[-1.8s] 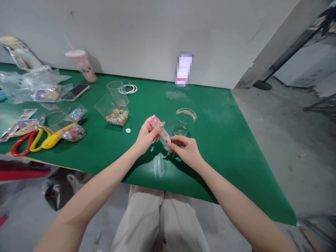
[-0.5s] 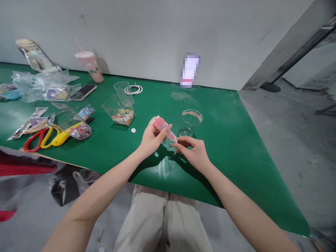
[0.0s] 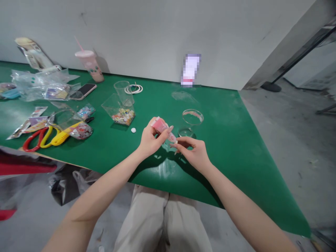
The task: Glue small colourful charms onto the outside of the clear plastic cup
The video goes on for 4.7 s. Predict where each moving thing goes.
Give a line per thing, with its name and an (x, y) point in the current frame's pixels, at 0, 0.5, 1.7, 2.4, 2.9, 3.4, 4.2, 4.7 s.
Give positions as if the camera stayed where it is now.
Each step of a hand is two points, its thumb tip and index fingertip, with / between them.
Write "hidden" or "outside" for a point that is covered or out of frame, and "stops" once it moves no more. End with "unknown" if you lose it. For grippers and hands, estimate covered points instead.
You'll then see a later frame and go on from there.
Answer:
pink glue tube: (165, 130) (165, 130) (165, 130) (155, 122) (150, 127) (146, 126) stops
small white-backed charm: (176, 142) (176, 143) (176, 142) (176, 141) (175, 143) (176, 141) (182, 135) (180, 136)
left hand: (172, 129)/(165, 129) (172, 128)/(164, 128) (172, 130)/(168, 132) (161, 116)/(155, 118) (155, 123)/(147, 116) (153, 117)/(150, 112) (165, 123)/(183, 137) (164, 122)/(182, 136)
right hand: (172, 145)/(173, 144) (173, 144)/(173, 143) (173, 144)/(173, 143) (173, 144)/(173, 142) (172, 146)/(172, 144) (175, 144)/(173, 141) (182, 137)/(179, 134) (180, 136)/(178, 133)

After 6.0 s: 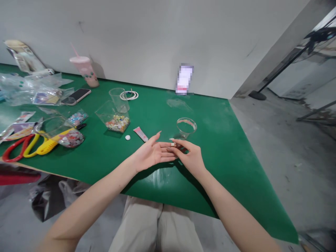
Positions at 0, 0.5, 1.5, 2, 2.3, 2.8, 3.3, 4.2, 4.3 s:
clear round plastic cup with charms: (185, 130) (185, 130) (185, 132) (186, 137) (183, 140) (181, 142) stops
small white-backed charm: (173, 144) (172, 144) (168, 141) (166, 140) (168, 141) stops
left hand: (160, 133)/(176, 146) (162, 133)/(177, 145) (160, 133)/(172, 142) (159, 133)/(170, 141) (160, 132)/(172, 141) (162, 134)/(173, 143) stops
right hand: (172, 148)/(171, 142) (210, 132)/(227, 118) (177, 141)/(188, 126) (183, 148)/(188, 128) (182, 149)/(184, 131) (182, 153)/(180, 133) stops

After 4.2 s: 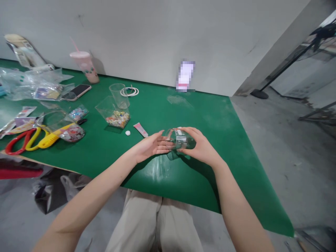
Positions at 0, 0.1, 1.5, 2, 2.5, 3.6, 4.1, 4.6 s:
clear round plastic cup with charms: (180, 139) (179, 140) (180, 141) (180, 141) (179, 141) (196, 137) (192, 135) (188, 131)
left hand: (164, 131)/(172, 140) (164, 131)/(172, 141) (164, 131)/(172, 142) (164, 130)/(172, 140) (164, 130)/(172, 140) (169, 138)/(170, 142) (167, 132)/(165, 135) (124, 119)/(125, 117)
right hand: (181, 149)/(179, 130) (181, 150)/(179, 131) (182, 150)/(178, 132) (182, 150)/(178, 131) (181, 150)/(178, 131) (206, 126)/(178, 138) (203, 127)/(181, 132) (179, 138)/(190, 126)

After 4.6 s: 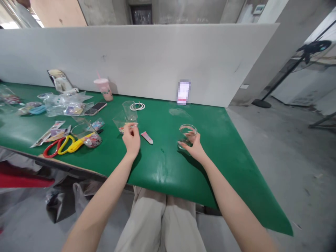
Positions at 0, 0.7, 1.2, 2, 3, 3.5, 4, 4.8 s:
right hand: (180, 143)/(189, 133) (181, 142)/(193, 127) (182, 144)/(189, 128) (181, 145)/(187, 130) stops

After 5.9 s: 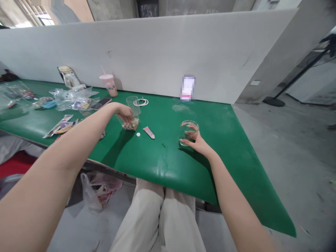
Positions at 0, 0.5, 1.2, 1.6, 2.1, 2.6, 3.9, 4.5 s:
left hand: (135, 123)/(134, 125) (137, 123)/(135, 125) (136, 119)/(135, 123) (132, 118)/(135, 123) (131, 116)/(133, 119) (129, 118)/(130, 117) (128, 117)/(130, 116) (135, 116)/(135, 115)

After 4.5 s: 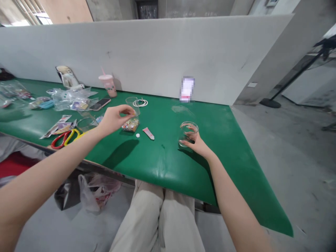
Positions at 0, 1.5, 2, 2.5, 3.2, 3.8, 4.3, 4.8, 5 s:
pink glue tube: (149, 133) (149, 133) (149, 133) (152, 135) (161, 127) (162, 126) (167, 130) (169, 134) (169, 135)
small pale charm: (131, 115) (172, 139) (170, 141) (167, 146) (171, 146) stops
left hand: (135, 117)/(134, 116) (169, 143)/(174, 138) (143, 121)/(149, 122) (155, 130)/(148, 124) (167, 125)/(162, 119) (165, 121)/(165, 126) (172, 126)/(169, 132) (175, 130)/(171, 132) (175, 131)/(172, 132)
right hand: (181, 143)/(187, 128) (172, 140)/(167, 143) (170, 140)/(165, 146) (167, 145)/(167, 149) (168, 144)/(170, 148) (168, 147)/(167, 147) stops

